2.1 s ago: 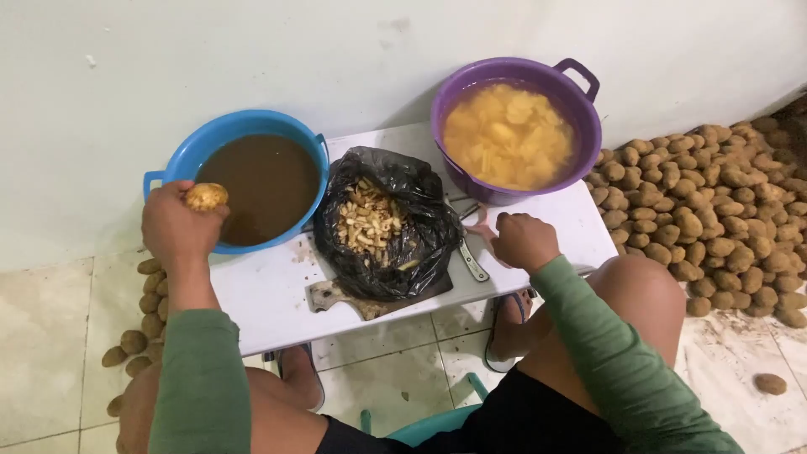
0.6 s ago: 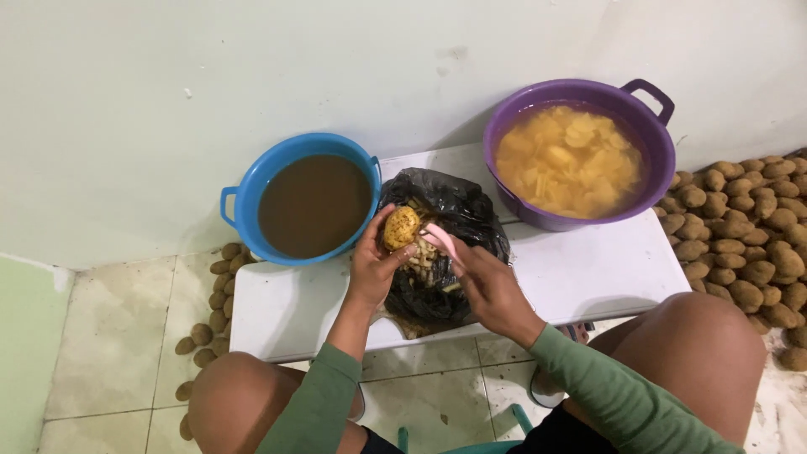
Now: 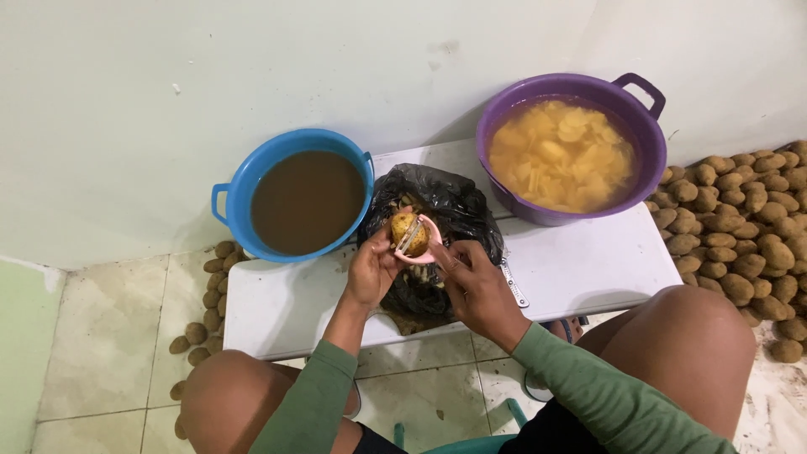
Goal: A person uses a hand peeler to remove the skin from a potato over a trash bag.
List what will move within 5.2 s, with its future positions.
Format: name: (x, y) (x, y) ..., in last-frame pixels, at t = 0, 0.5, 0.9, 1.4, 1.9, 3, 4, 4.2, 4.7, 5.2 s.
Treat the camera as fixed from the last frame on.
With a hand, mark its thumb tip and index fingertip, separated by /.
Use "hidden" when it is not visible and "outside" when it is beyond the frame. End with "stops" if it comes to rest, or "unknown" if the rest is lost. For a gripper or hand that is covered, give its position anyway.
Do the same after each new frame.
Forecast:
small yellow potato: (407, 232) (407, 246) (407, 242) (403, 235) (402, 233) (399, 232) (397, 226) (403, 231) (394, 230) (382, 224)
left hand: (390, 240)/(407, 210) (389, 229)/(414, 230) (385, 226)/(406, 219) (378, 221)/(408, 222) (379, 218)/(411, 222) (370, 223)/(404, 225) (373, 200)/(381, 205) (374, 205)/(382, 210) (369, 203)/(403, 216) (353, 201)/(383, 208)
right hand: (447, 271)/(430, 240) (442, 267)/(432, 234) (435, 265)/(421, 233) (432, 268)/(422, 235) (430, 268)/(422, 236) (430, 274)/(420, 238) (431, 271)/(421, 239) (432, 272)/(424, 238) (427, 274)/(416, 242) (425, 281)/(413, 249)

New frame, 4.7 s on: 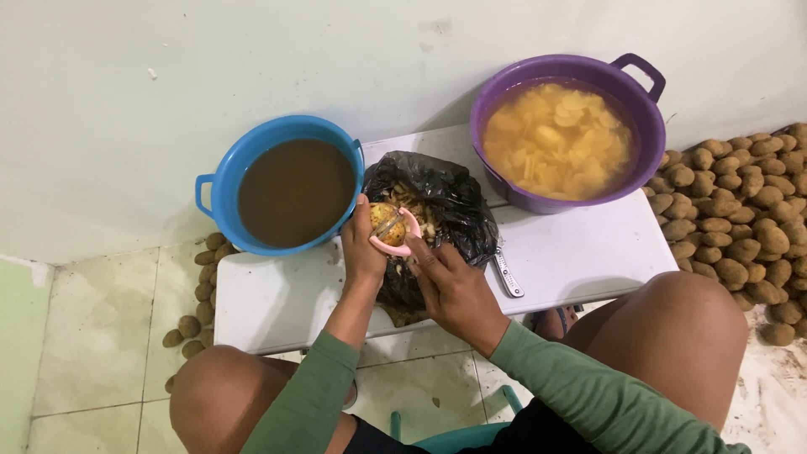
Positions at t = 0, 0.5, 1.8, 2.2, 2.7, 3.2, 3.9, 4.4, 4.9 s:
small yellow potato: (386, 223) (373, 216) (384, 219) (403, 224) (401, 220) (395, 216) (365, 210) (368, 206) (379, 212)
pink hand peeler: (400, 237) (398, 244) (423, 220) (418, 220) (417, 223) (414, 225) (407, 241) (422, 221) (427, 224)
left hand: (359, 195)/(395, 208) (341, 194)/(374, 200) (354, 199)/(372, 202) (387, 204)/(404, 197) (379, 198)/(383, 198) (370, 203)/(380, 198) (335, 193)/(368, 200) (333, 189)/(374, 189) (412, 216)/(384, 196)
right hand: (420, 268)/(408, 235) (418, 275)/(405, 243) (444, 245)/(432, 214) (440, 249)/(428, 217) (437, 252)/(425, 220) (432, 257)/(422, 224) (425, 273)/(414, 245) (443, 253)/(428, 221) (442, 256)/(429, 229)

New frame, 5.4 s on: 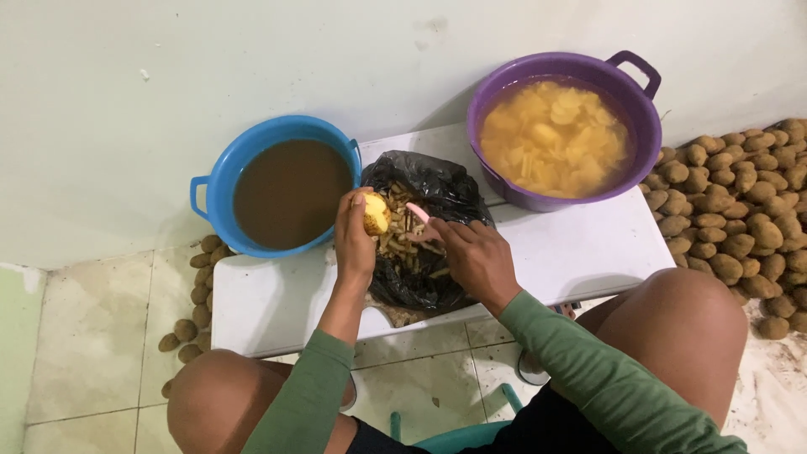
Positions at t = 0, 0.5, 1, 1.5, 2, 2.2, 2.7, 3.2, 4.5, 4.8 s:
small yellow potato: (375, 213) (386, 218) (380, 211) (373, 208) (368, 211) (364, 210) (323, 198) (356, 203) (391, 222) (386, 214)
pink hand peeler: (421, 222) (417, 217) (407, 225) (402, 228) (400, 233) (398, 235) (399, 243) (419, 231) (409, 221) (406, 222)
left hand: (356, 196)/(371, 189) (365, 202)/(384, 194) (359, 203)/(374, 190) (353, 195)/(355, 189) (346, 198)/(346, 197) (337, 197)/(340, 192) (289, 193)/(308, 178) (329, 190)/(345, 181) (365, 203)/(389, 202) (359, 200)/(385, 198)
right hand: (441, 242)/(432, 220) (435, 241)/(428, 213) (426, 258)/(417, 224) (422, 260)/(414, 225) (417, 265)/(409, 231) (416, 268)/(407, 233) (421, 274)/(410, 243) (439, 251)/(432, 224) (429, 250)/(422, 215) (425, 254)/(416, 221)

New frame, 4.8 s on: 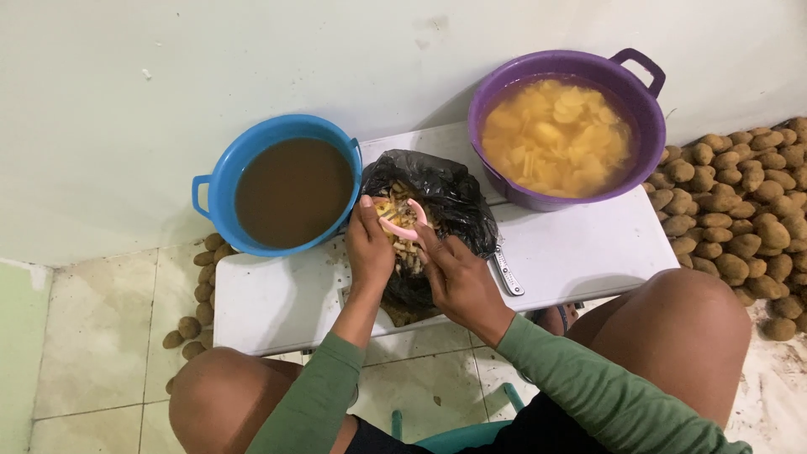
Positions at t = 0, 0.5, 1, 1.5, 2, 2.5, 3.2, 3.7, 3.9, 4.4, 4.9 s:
small yellow potato: (387, 216) (373, 211) (362, 210) (391, 219) (383, 212) (357, 206) (384, 209) (379, 208) (374, 207) (359, 210) (365, 214)
pink hand peeler: (407, 224) (402, 230) (414, 223) (412, 217) (410, 220) (409, 226) (408, 223) (404, 226) (402, 228) (398, 239) (415, 222)
left hand: (360, 202)/(386, 200) (348, 201)/(368, 199) (336, 195)/(364, 186) (375, 203)/(396, 193) (361, 200)/(386, 192) (328, 193)/(355, 184) (361, 198)/(382, 187) (354, 202)/(375, 188) (347, 201)/(367, 187) (326, 201)/(350, 189) (328, 195)/(355, 193)
right hand: (426, 257)/(417, 224) (423, 265)/(412, 232) (435, 252)/(423, 223) (432, 248)/(422, 217) (430, 252)/(418, 220) (427, 256)/(417, 229) (427, 255)/(418, 222) (421, 259)/(412, 226) (421, 261)/(410, 228) (418, 270)/(405, 239) (435, 250)/(428, 216)

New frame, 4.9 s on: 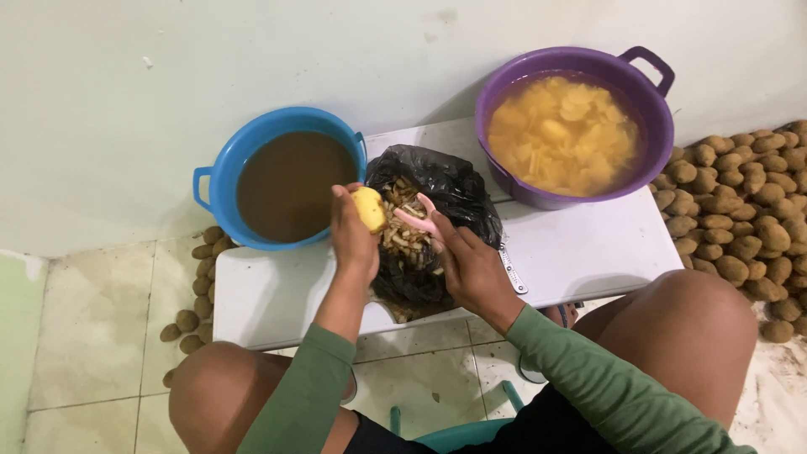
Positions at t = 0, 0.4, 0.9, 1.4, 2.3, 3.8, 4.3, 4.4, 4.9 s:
small yellow potato: (369, 209) (397, 215) (398, 213) (391, 208) (361, 203) (405, 223) (398, 223) (398, 223) (387, 211)
left hand: (332, 190)/(360, 188) (377, 194)/(403, 192) (374, 196)/(401, 195) (367, 193)/(395, 191) (338, 184)/(351, 184) (385, 205)/(403, 198) (372, 198)/(409, 218) (371, 198)/(408, 216) (363, 197)/(394, 204)
right hand: (441, 247)/(434, 212) (436, 249)/(431, 213) (433, 252)/(424, 217) (427, 255)/(419, 220) (436, 255)/(428, 221) (438, 240)/(430, 207) (430, 251)/(422, 216) stops

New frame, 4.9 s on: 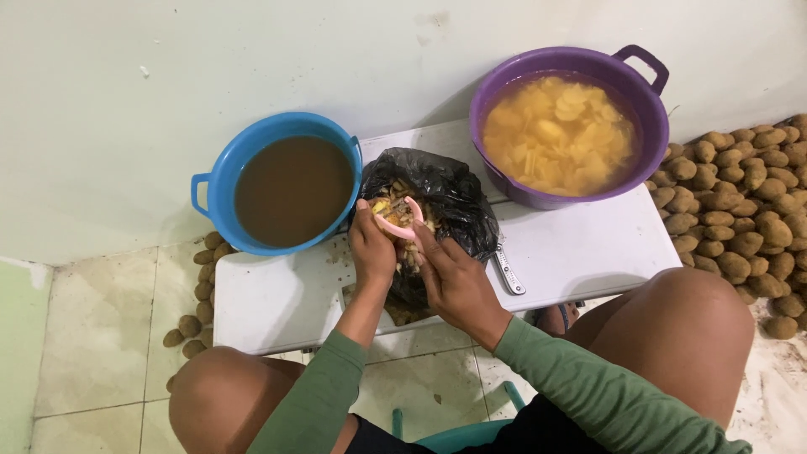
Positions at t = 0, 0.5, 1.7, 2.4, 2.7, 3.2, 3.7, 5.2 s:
small yellow potato: (383, 213) (382, 210) (365, 208) (369, 210) (365, 213) (343, 204) (378, 211) (374, 209)
pink hand peeler: (403, 224) (408, 225) (396, 231) (399, 232) (398, 234) (417, 233) (417, 211) (405, 224)
left hand: (359, 199)/(391, 206) (359, 191)/(371, 192) (343, 198)/(342, 195) (346, 190)/(380, 212) (334, 198)/(364, 209) (319, 175)/(346, 194) (354, 193)/(382, 201) (348, 203)/(369, 203)
right hand: (423, 258)/(417, 221) (426, 259)/(418, 224) (418, 266)/(407, 232) (419, 266)/(408, 232) (418, 268)/(408, 233) (440, 259)/(427, 242) (443, 241)/(427, 217) (425, 261)/(412, 229)

